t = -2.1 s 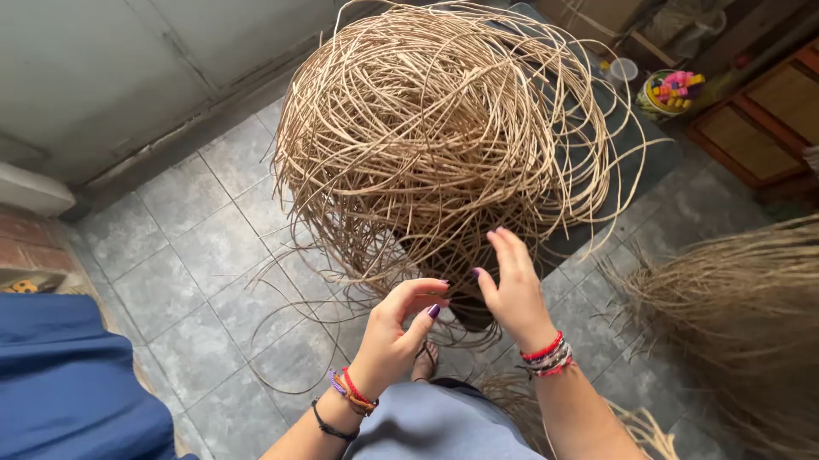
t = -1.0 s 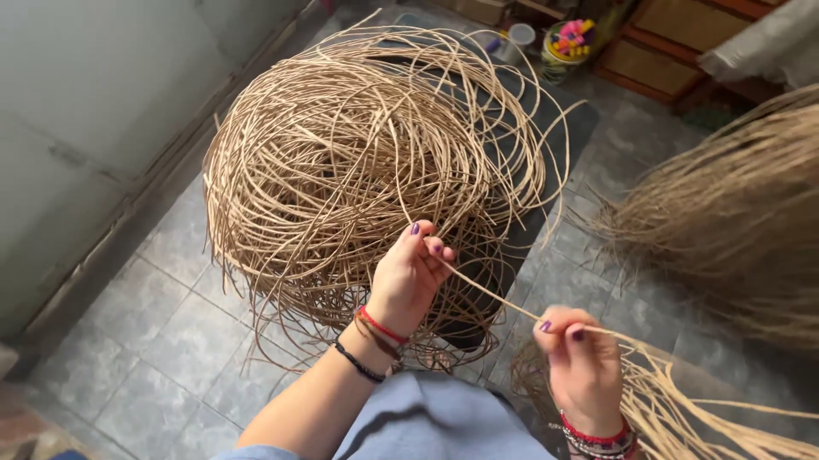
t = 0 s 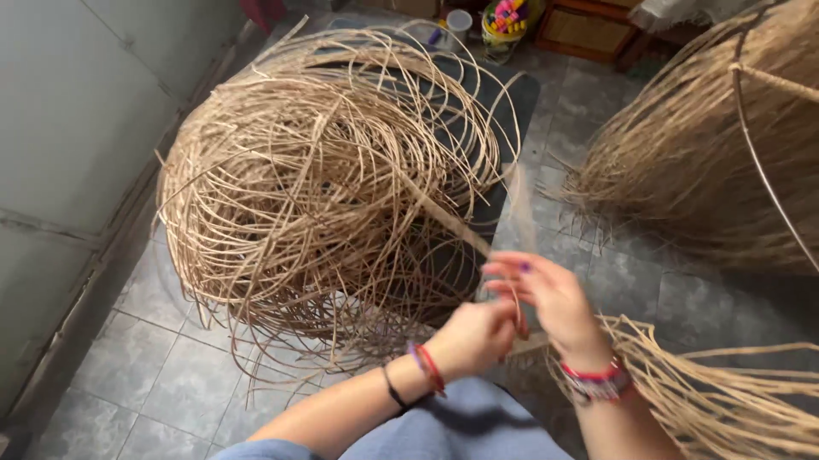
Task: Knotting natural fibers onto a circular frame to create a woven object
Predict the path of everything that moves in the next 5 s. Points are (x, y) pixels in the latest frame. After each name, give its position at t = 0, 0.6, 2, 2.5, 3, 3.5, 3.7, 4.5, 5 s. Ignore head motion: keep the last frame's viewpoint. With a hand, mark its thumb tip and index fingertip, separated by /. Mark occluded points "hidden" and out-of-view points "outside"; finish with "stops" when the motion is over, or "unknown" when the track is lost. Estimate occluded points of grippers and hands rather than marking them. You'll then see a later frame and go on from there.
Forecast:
tan fiber strand: (493, 256) (471, 247) (400, 268) (396, 277) (408, 282) (413, 307) (413, 319) outside outside
left hand: (508, 326)/(520, 336) (507, 326)/(508, 321) (397, 266)/(436, 258) (384, 261)/(431, 259) (360, 221)/(404, 231) (383, 239)/(415, 251) (397, 284)/(444, 306) (573, 420)/(566, 442) outside
right hand: (519, 268)/(495, 258) (506, 256)/(485, 246) (439, 310)/(430, 285) (421, 312)/(410, 295) (451, 340)/(436, 320) (456, 367)/(439, 348) (435, 364)/(423, 342) outside outside

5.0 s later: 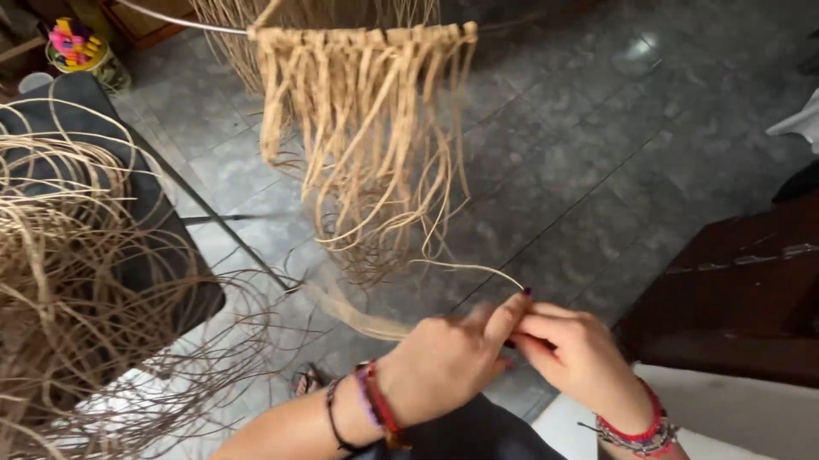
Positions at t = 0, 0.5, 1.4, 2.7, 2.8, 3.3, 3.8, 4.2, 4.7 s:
tan fiber strand: (514, 289) (498, 273) (450, 172) (471, 179) (469, 178) (531, 75) (509, 78) (528, 63) (525, 67)
left hand: (510, 365)/(523, 295) (501, 313)/(491, 229) (390, 210)/(383, 219) (430, 206)/(427, 203) (425, 207)/(422, 209) (516, 132)/(478, 110) (499, 92)/(485, 74) (568, 107)/(558, 119) (517, 35)/(493, 5)
right hand: (515, 336)/(513, 340) (539, 278)/(530, 276) (513, 152)/(510, 159) (526, 156)/(525, 163) (525, 146)/(525, 155) (588, 46)/(562, 44) (524, 51)/(508, 21) (570, 89)/(506, 89) (546, 97)/(533, 93)

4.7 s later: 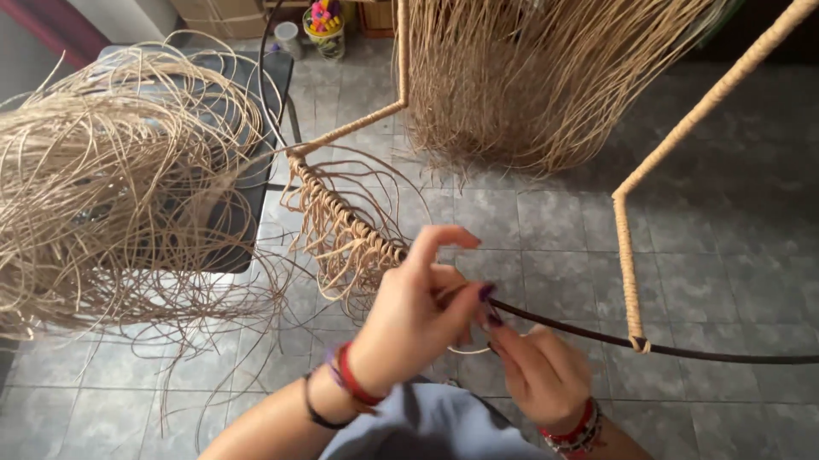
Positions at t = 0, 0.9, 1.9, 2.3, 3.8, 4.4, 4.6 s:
tan fiber strand: (486, 313) (494, 318) (490, 309) (464, 303) (445, 304) (473, 301) (480, 302)
left hand: (484, 289)/(476, 252) (444, 295)/(460, 275) (270, 231)/(285, 238) (285, 270)/(281, 243) (407, 162)/(406, 223) (442, 149)/(443, 210) (451, 149)/(453, 209)
right hand: (499, 347)/(496, 332) (494, 347)/(487, 356) (493, 337)/(475, 340) (467, 332)/(450, 332) (454, 356)/(461, 342) (478, 352)/(483, 344) (485, 353)/(489, 346)

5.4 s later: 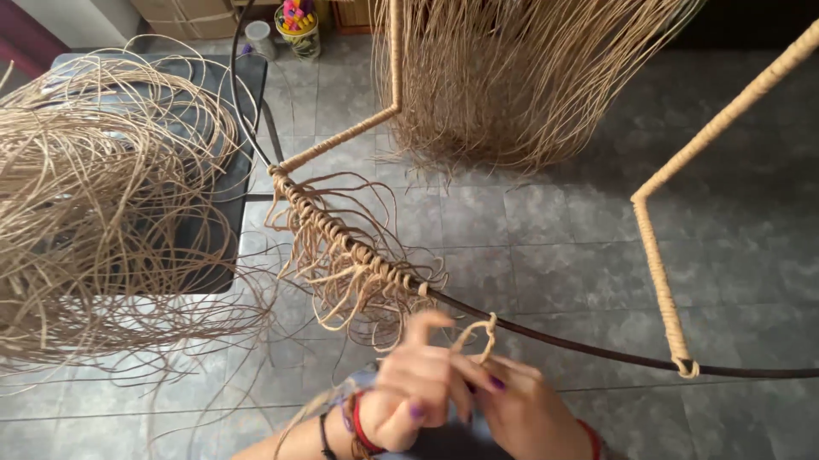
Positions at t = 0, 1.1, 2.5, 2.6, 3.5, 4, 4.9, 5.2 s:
tan fiber strand: (488, 332) (378, 290) hidden hidden hidden hidden hidden hidden
tangled tan fiber strand: hidden hidden hidden hidden (127, 230) (135, 212) (83, 219) (96, 222)
left hand: (413, 404)/(424, 425) (340, 335)/(368, 342) (16, 346)/(13, 318) (2, 332)/outside outside outside outside outside/(42, 220)
right hand: (478, 387)/(464, 384) (473, 320)/(472, 313) (63, 316)/(37, 296) (55, 296)/(34, 280) (105, 218)/(98, 217) (106, 215)/(105, 217) (81, 268)/(77, 272) (48, 250)/(58, 270)

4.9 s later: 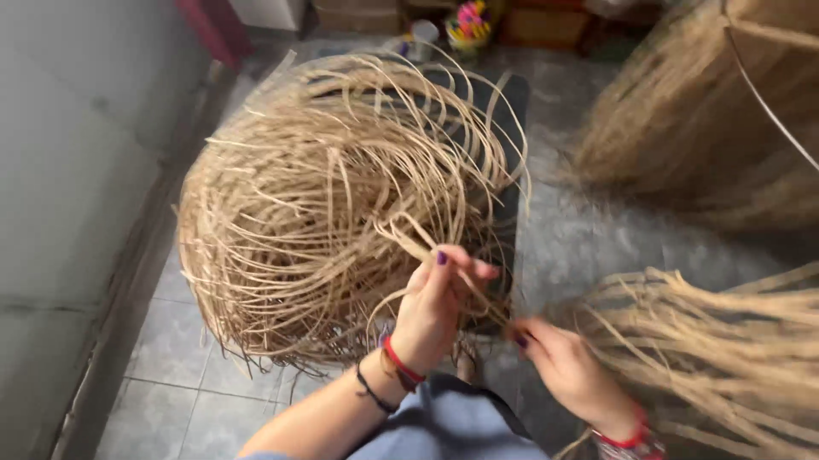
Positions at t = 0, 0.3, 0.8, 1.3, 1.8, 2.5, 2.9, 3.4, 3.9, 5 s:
tangled tan fiber strand: (442, 256) (472, 267) (469, 265) (484, 298) (430, 265) (391, 315) (377, 322) stops
tan fiber strand: hidden hidden hidden hidden hidden hidden (442, 298) (443, 323) (532, 380) (598, 380)
left hand: (442, 255)/(467, 259) (519, 336)/(531, 289) (497, 265)/(523, 288) (526, 306)/(551, 315) (456, 281)/(459, 275) (458, 342)/(425, 388) (460, 383)/(468, 434) (468, 378)/(463, 356) (481, 321)/(504, 308) (564, 341)/(579, 348)
right hand: (524, 337)/(508, 338) (524, 321)/(513, 340) (583, 378)/(563, 378) (571, 369)/(571, 377) (557, 340)/(537, 345) (502, 332)/(490, 309) (443, 313)/(430, 296) (447, 308)/(446, 308) outside (644, 417)/(637, 415)

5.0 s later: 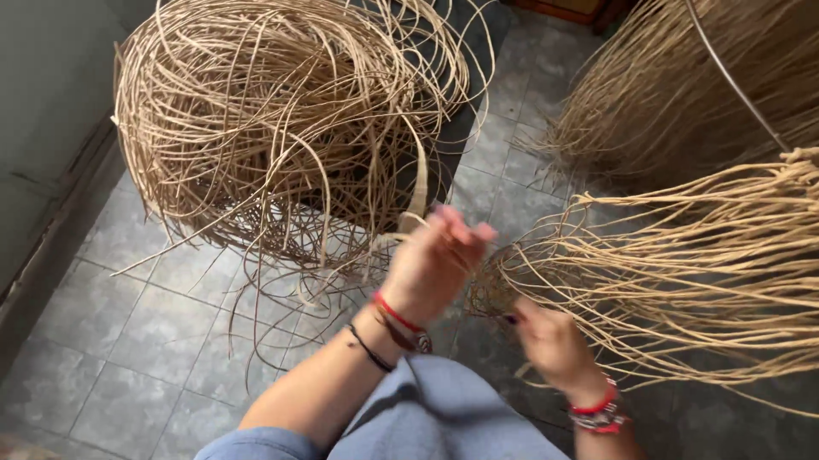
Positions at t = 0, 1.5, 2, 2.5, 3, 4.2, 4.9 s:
tan fiber strand: (476, 271) (463, 268) (423, 254) (458, 277) outside outside outside
left hand: (445, 219)/(456, 226) (442, 205)/(468, 231) (463, 236)/(493, 244) (488, 290)/(495, 294) (581, 411)/(571, 445) outside outside
right hand: (516, 320)/(510, 318) (511, 314)/(499, 324) (500, 311)/(483, 316) (533, 374)/(514, 361) outside outside outside

